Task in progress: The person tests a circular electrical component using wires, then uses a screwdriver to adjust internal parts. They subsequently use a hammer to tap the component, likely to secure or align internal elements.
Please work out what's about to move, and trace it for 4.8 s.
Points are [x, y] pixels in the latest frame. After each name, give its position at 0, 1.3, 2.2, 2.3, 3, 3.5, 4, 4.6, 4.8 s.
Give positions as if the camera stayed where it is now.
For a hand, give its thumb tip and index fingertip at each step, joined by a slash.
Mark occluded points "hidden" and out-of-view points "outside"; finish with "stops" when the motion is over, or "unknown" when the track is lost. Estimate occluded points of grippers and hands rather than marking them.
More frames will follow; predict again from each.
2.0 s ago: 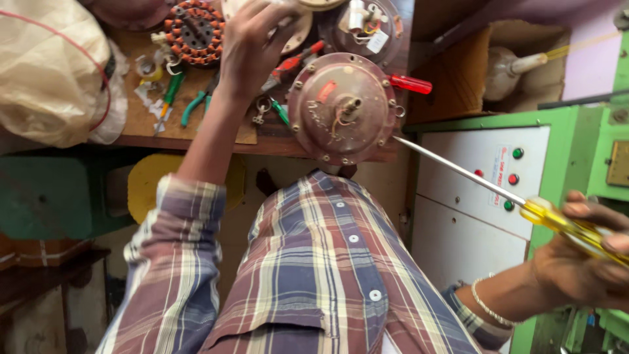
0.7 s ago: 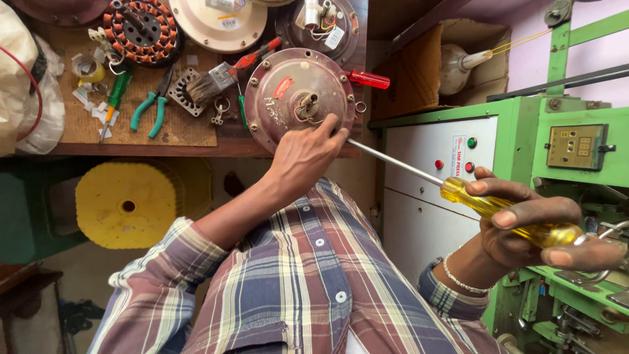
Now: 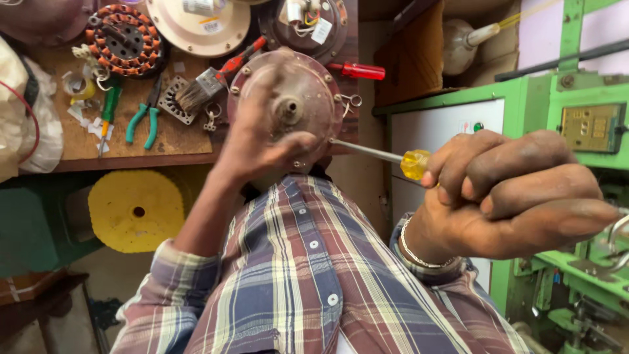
yellow-handled screwdriver: [411, 162] [378, 145] [254, 152] [259, 150] [91, 260] [100, 269] [181, 185] [124, 215] [197, 175]
maroon fan motor with orange sticker and handwriting: [287, 108] [274, 114] [278, 133] [278, 133] [278, 133] [305, 133] [294, 124] [293, 111] [293, 111]
left hand: [315, 137]/[303, 107] [319, 150]/[296, 134] [242, 150]/[243, 139] [244, 151]/[245, 139] [247, 131]/[241, 85] [315, 122]/[312, 88] [257, 139]/[273, 120] [249, 150]/[222, 139] [248, 161]/[230, 143]
right hand: [609, 232]/[504, 194] [547, 236]/[487, 176] [379, 133]/[320, 77] [388, 132]/[326, 82] [99, 308]/[137, 186] [55, 294]/[147, 194] [197, 159]/[236, 136] [109, 227]/[122, 172] [222, 153]/[218, 113]

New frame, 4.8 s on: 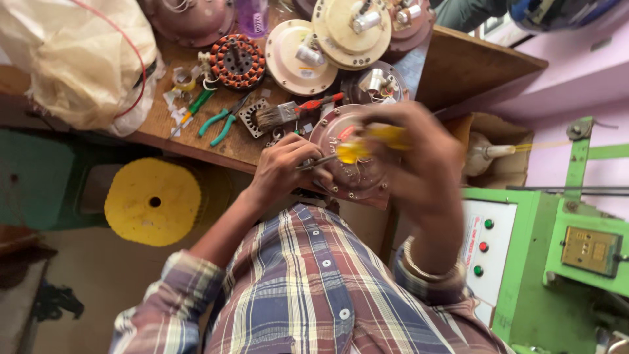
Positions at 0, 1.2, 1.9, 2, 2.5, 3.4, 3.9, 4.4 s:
left hand: [326, 172]/[321, 153] [320, 146]/[309, 136] [314, 163]/[311, 140] [314, 162]/[320, 148] [329, 158]/[321, 148] [330, 158]/[320, 144] [328, 157]/[327, 140] [331, 152]/[331, 141]
right hand: [381, 139]/[384, 114] [431, 98]/[427, 96] [387, 187]/[393, 177] [385, 185]/[395, 178] [392, 179]/[402, 170] [391, 183]/[395, 176] [387, 185]/[403, 172] [398, 180]/[406, 169]

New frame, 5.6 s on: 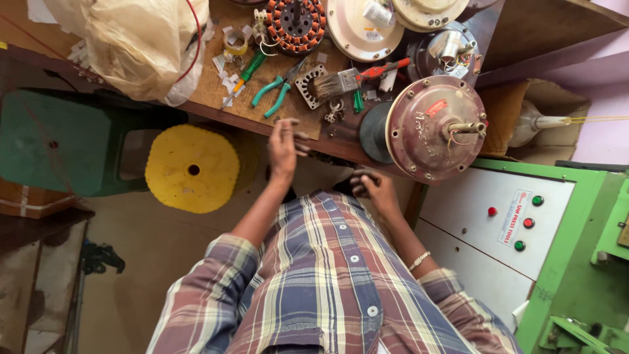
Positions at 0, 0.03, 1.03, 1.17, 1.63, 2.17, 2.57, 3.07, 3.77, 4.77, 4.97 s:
maroon fan motor with orange sticker and handwriting: [436, 129] [436, 129] [436, 129] [436, 129] [436, 129] [436, 129] [436, 129] [436, 129] [436, 115] [453, 127] [459, 124]
blue-headed hammer with wooden handle: hidden hidden outside outside outside outside [617, 273] outside hidden [592, 197] [537, 188]
left hand: [288, 121]/[294, 119] [283, 121]/[293, 122] [345, 231]/[337, 227] [347, 232]/[339, 229] [333, 198]/[322, 189] [331, 198]/[327, 191] [338, 188]/[331, 181] [296, 197]/[290, 196] [334, 168]/[330, 151] [467, 157]/[454, 66] [473, 153]/[461, 64]
right hand: [359, 174]/[352, 171] [359, 179]/[351, 176] [447, 238]/[443, 233] [461, 263]/[460, 259] outside unknown

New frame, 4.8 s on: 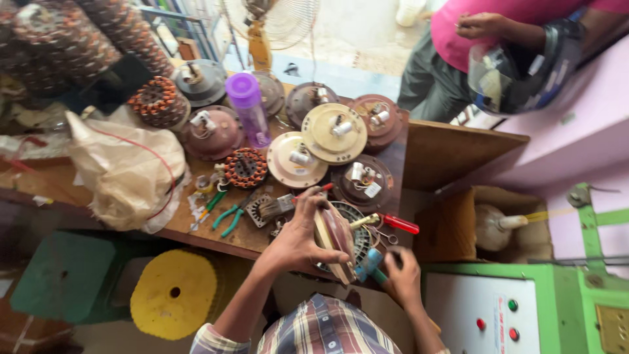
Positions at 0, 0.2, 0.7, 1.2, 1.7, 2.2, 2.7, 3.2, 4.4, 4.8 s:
maroon fan motor with orange sticker and handwriting: [336, 239] [342, 237] [342, 223] [340, 225] [333, 224] [332, 220] [340, 218] [339, 211] [302, 233] [307, 226]
blue-headed hammer with wooden handle: [385, 282] [390, 285] [456, 256] [467, 231] [475, 229] [434, 205] [436, 218] [421, 304] [379, 288] [379, 288]
left hand: [344, 261]/[327, 197] [350, 258]/[335, 196] [350, 255]/[335, 183] [352, 255]/[331, 185] [346, 251]/[319, 188] [344, 245]/[312, 189] [339, 244]/[299, 189] [319, 225]/[307, 209] [290, 277]/[262, 227] [309, 258]/[287, 184]
right hand: [382, 256]/[389, 241] [369, 283]/[387, 247] [441, 260]/[460, 234] [460, 224]/[490, 209] [466, 227]/[513, 206] [410, 208]/[442, 182] [409, 219]/[444, 186] [397, 289]/[419, 258] [309, 226]/[307, 213] [345, 206]/[336, 202]

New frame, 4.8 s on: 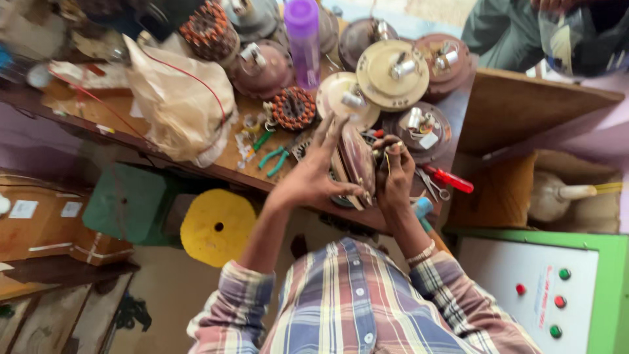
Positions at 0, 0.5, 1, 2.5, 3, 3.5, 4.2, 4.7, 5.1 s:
maroon fan motor with orange sticker and handwriting: [356, 165] [368, 147] [372, 147] [356, 178] [358, 170] [372, 151] [376, 154] [389, 138] [389, 135]
blue-headed hammer with wooden handle: [430, 228] [435, 222] [439, 231] [447, 258] [433, 232] [443, 176] [443, 176] [427, 215] [456, 229]
left hand: [360, 195]/[342, 116] [374, 178]/[357, 93] [377, 181]/[363, 103] [325, 160]/[330, 162] [311, 164]/[318, 153] [326, 171]/[313, 138] [386, 192]/[380, 105] [397, 185]/[383, 101] [384, 187]/[380, 102]
right hand: [397, 147]/[386, 142] [424, 200]/[438, 186] [421, 221]/[435, 196] [433, 239]/[457, 218] [421, 208]/[443, 199] [387, 134]/[377, 139] [438, 129]/[421, 142] [421, 201]/[442, 186] [440, 224]/[461, 205]

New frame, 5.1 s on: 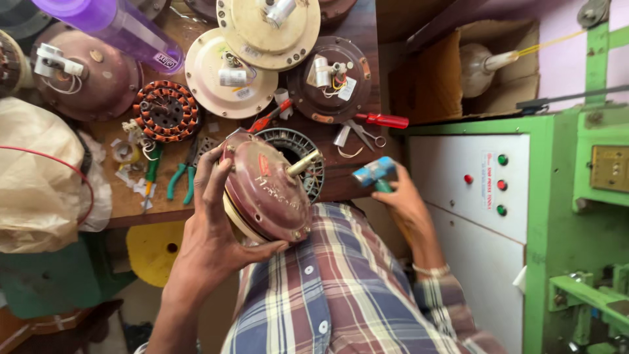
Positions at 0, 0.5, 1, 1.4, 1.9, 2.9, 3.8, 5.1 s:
maroon fan motor with orange sticker and handwriting: [265, 189] [259, 199] [271, 182] [291, 174] [301, 159] [332, 146] [316, 161] [262, 204]
blue-headed hammer with wooden handle: [391, 200] [382, 154] [386, 161] [358, 164] [349, 174] [428, 138] [448, 119] [385, 212]
left hand: [287, 251]/[226, 160] [295, 254]/[218, 166] [302, 238]/[210, 172] [303, 217]/[213, 157] [313, 224]/[308, 135] [343, 207]/[328, 99] [334, 203]/[287, 108] [275, 257]/[204, 180]
right hand: [375, 194]/[391, 158] [371, 156]/[406, 88] [360, 157]/[398, 82] [347, 139]/[352, 106] [341, 132]/[329, 127] [449, 101]/[448, 84] [423, 95]/[470, 59] [360, 205]/[380, 161]

